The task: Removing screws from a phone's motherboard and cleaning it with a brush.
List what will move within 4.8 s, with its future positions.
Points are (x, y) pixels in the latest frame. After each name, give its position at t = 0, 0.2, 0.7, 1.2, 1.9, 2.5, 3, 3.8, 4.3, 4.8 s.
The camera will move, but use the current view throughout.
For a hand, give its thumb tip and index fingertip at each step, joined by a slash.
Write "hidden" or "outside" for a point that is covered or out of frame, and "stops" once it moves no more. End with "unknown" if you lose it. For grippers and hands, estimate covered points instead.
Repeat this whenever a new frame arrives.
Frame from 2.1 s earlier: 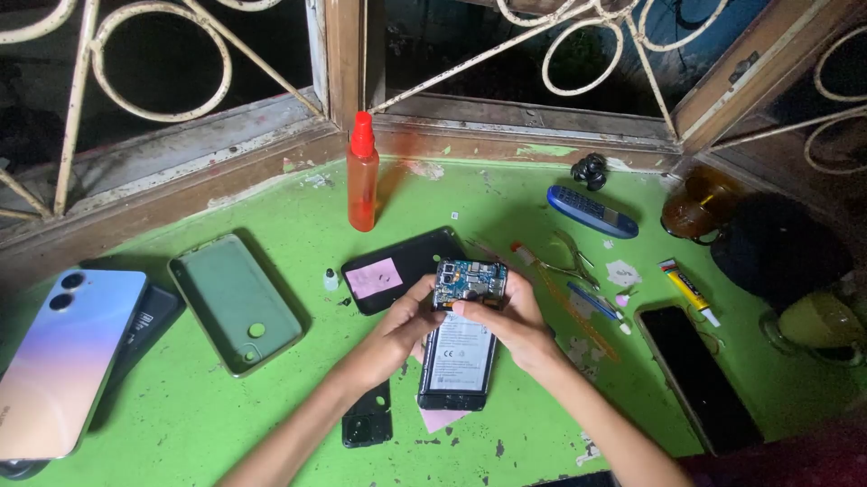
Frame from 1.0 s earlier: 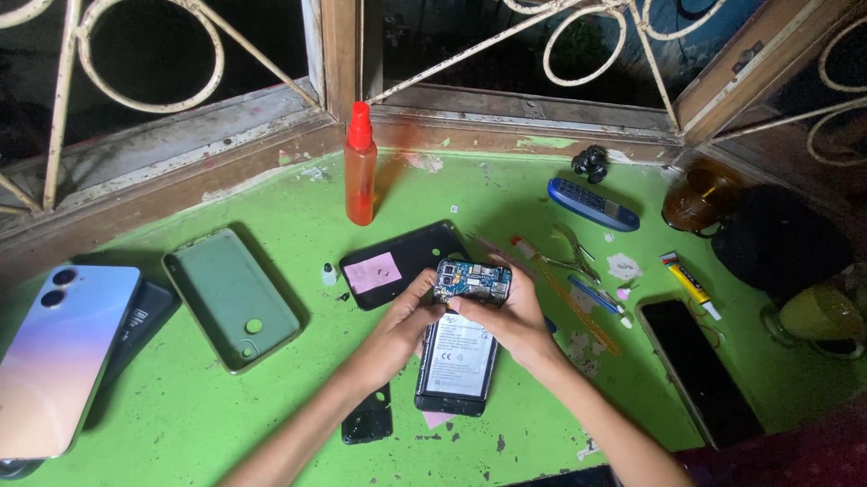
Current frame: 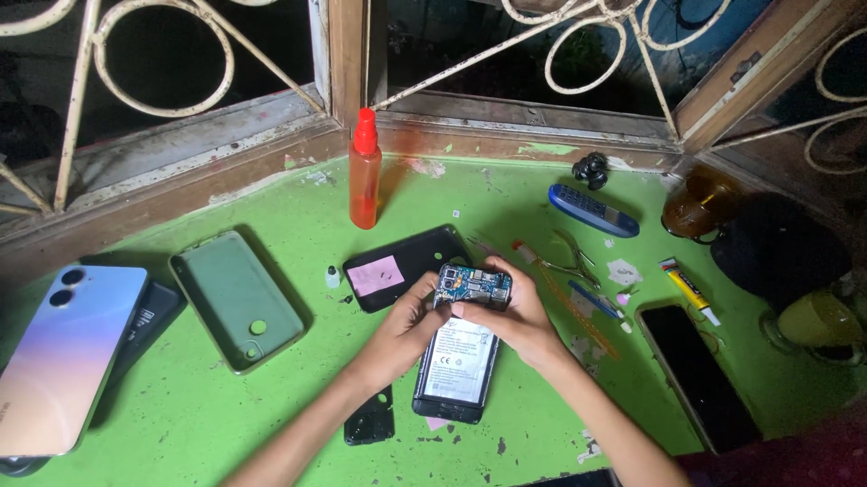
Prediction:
opened smartphone with exposed motherboard and battery: (461, 345) (461, 344) (462, 347) (416, 306) (411, 293) (421, 308) (428, 311) (439, 318) stops
small black precision screwdriver: hidden hidden hidden (506, 235) (471, 246) (475, 244) (496, 237) (525, 260) (511, 271) (505, 273)
left hand: (452, 310)/(465, 299) (452, 312)/(464, 301) (456, 311)/(466, 298) (401, 268)/(411, 258) (396, 263)/(407, 248) (413, 274)/(423, 260) (423, 280)/(434, 271) (434, 286)/(447, 280) stops
right hand: (452, 315)/(468, 281) (455, 314)/(467, 284) (447, 303)/(470, 263) (508, 244)/(502, 230) (473, 238)/(470, 235) (475, 244)/(477, 243) (497, 234)/(499, 232) (539, 261)/(552, 256) (524, 272)/(540, 266) (511, 279)/(520, 273)

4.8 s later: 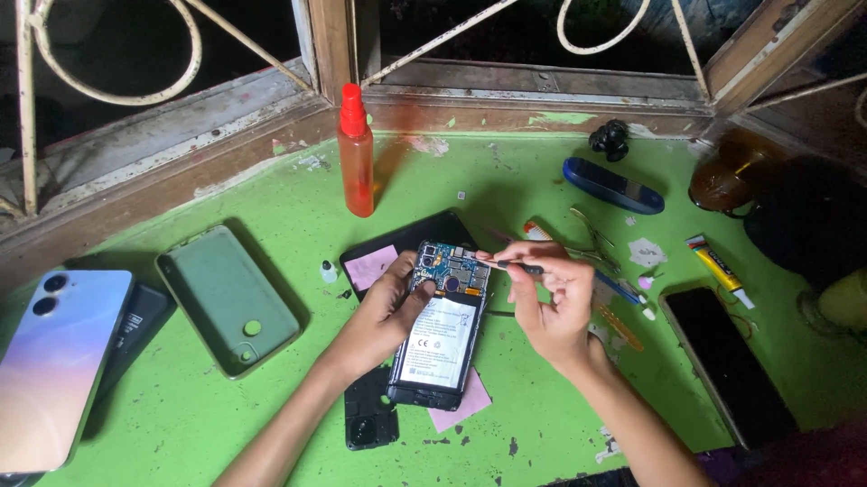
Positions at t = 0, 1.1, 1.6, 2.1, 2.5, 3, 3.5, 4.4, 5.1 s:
opened smartphone with exposed motherboard and battery: (440, 325) (439, 332) (439, 336) (442, 339) (440, 340) (436, 336) (446, 342) stops
small black precision screwdriver: (512, 265) (506, 260) (503, 267) (507, 268) (507, 270) (492, 263) (501, 266) (494, 259) (528, 219)
left hand: (434, 286)/(451, 277) (435, 291)/(450, 284) (437, 295)/(452, 287) (438, 298)/(454, 289) (439, 303)/(452, 295) (434, 293)/(448, 288) (441, 303)/(455, 292) (434, 294)/(448, 287) (434, 299)/(448, 291)
right hand: (520, 271)/(530, 265) (516, 269)/(509, 243) (512, 277)/(488, 258) (506, 275)/(496, 253) (514, 276)/(507, 263) (512, 273)/(495, 239) (503, 274)/(494, 254) (503, 271)/(492, 238) (558, 197)/(551, 208)

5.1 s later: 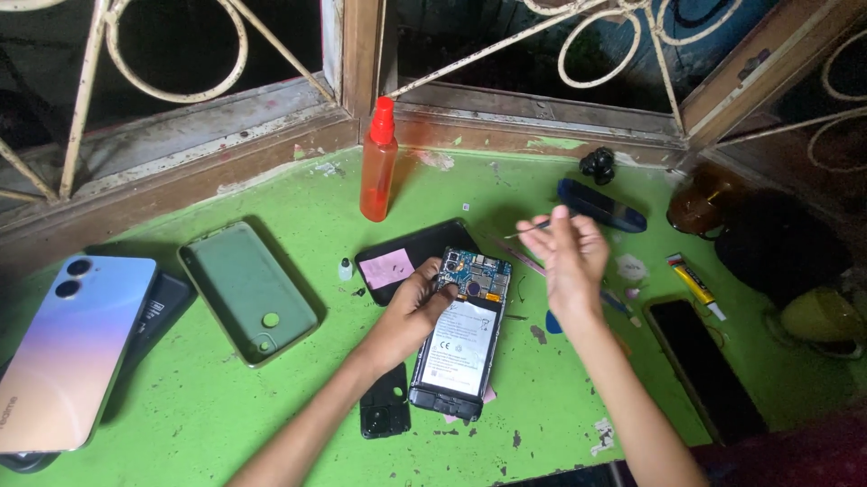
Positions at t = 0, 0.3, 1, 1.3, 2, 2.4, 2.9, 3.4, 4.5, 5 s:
small black precision screwdriver: (534, 229) (484, 235) (472, 238) (518, 230) (520, 253) (521, 254) (521, 255) (515, 262) (520, 263) (511, 261)
right hand: (561, 209)/(554, 219) (482, 230)/(485, 240) (488, 227)/(471, 243) (540, 208)/(537, 222) (524, 249)/(541, 245) (523, 250)/(537, 244) (525, 251)/(538, 246) (518, 260)/(524, 249) (522, 267)/(539, 235) (531, 265)/(517, 251)

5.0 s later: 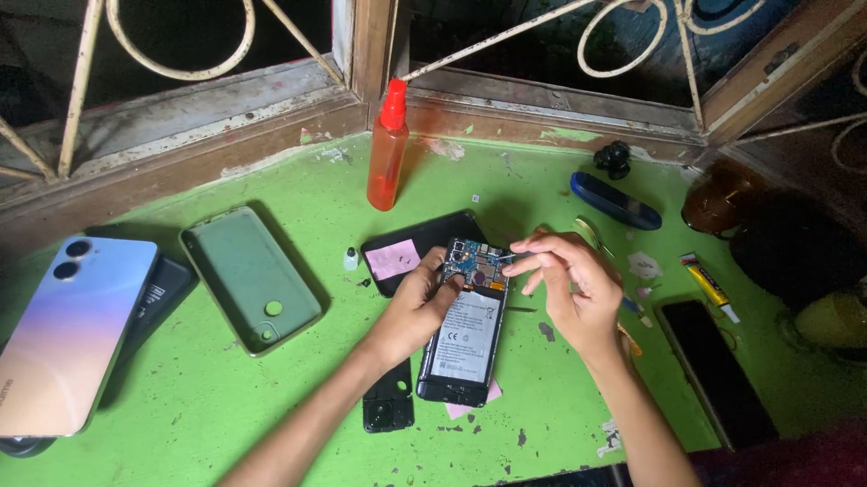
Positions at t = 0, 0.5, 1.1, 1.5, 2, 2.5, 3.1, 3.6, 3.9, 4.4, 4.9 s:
opened smartphone with exposed motherboard and battery: (465, 322) (463, 318) (465, 320) (464, 317) (465, 321) (466, 319) (465, 319) (443, 315) stops
small black precision screwdriver: (523, 254) (528, 259) (528, 257) (520, 256) (528, 261) (528, 260) (551, 256) (513, 228) (500, 226) (558, 219) (539, 237)
left hand: (463, 280)/(476, 270) (461, 279)/(474, 269) (465, 284)/(477, 272) (459, 283)/(470, 271) (465, 286)/(476, 273) (462, 285)/(474, 273) (455, 283)/(467, 275) (442, 275)/(455, 266) (444, 272)/(457, 262) (438, 269)/(449, 262) (445, 271)/(457, 263)
right hand: (545, 259)/(530, 244) (540, 267)/(536, 259) (544, 261)/(542, 242) (541, 262)/(527, 243) (541, 266)/(538, 258) (531, 266)/(536, 254) (554, 254)/(568, 249) (514, 225)/(514, 228) (489, 231)/(495, 226) (565, 210)/(562, 208) (546, 232)/(550, 230)

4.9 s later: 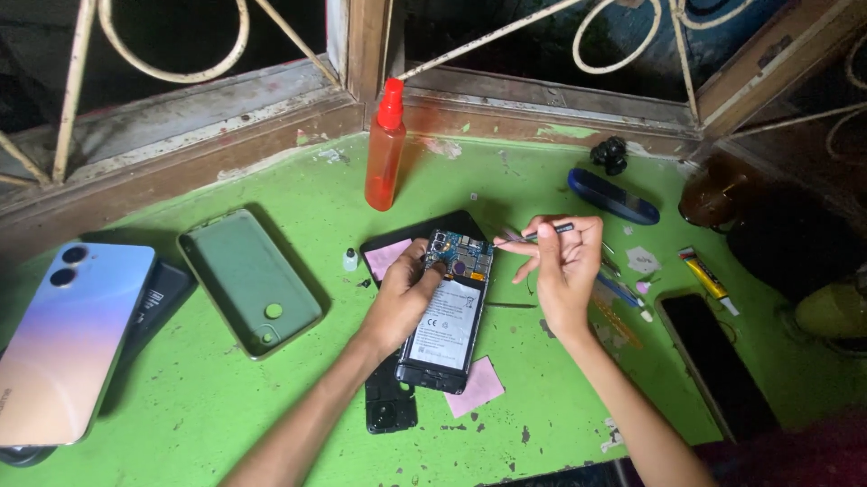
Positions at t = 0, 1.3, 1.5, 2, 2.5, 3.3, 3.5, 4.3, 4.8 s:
small black precision screwdriver: (539, 234) (515, 245) (516, 245) (517, 244) (520, 237) (516, 242) (518, 243) (517, 247) (573, 239)
right hand: (546, 229)/(550, 227) (522, 253)/(512, 232) (521, 254)/(516, 240) (524, 247)/(515, 224) (526, 246)/(526, 214) (527, 248)/(528, 238) (521, 249)/(529, 230) (522, 257)/(524, 248) (573, 235)/(581, 227)

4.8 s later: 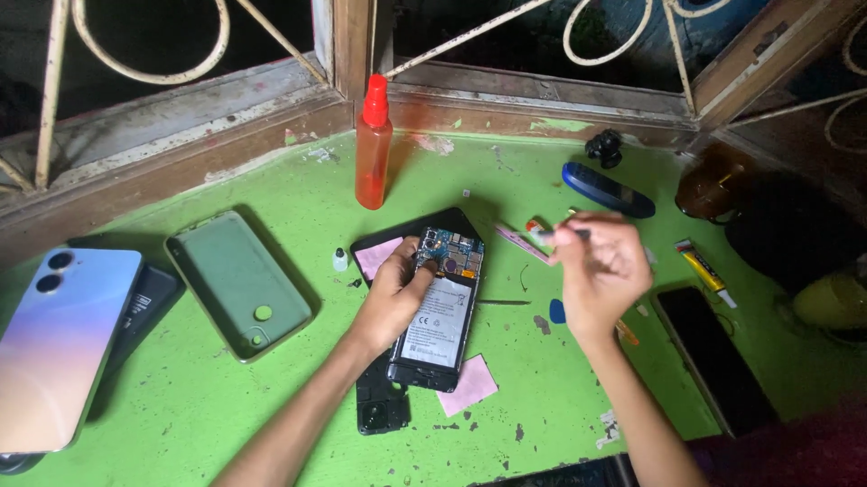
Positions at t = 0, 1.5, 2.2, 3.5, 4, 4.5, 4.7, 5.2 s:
small black precision screwdriver: (564, 234) (487, 229) (491, 237) (474, 242) (474, 241) (474, 240) (476, 243) (475, 249)
right hand: (563, 230)/(571, 221) (494, 246)/(488, 234) (507, 234)/(512, 226) (475, 251)/(466, 235) (473, 252)/(465, 225) (480, 247)/(464, 224) (480, 256)/(482, 240) (483, 255)/(470, 252)

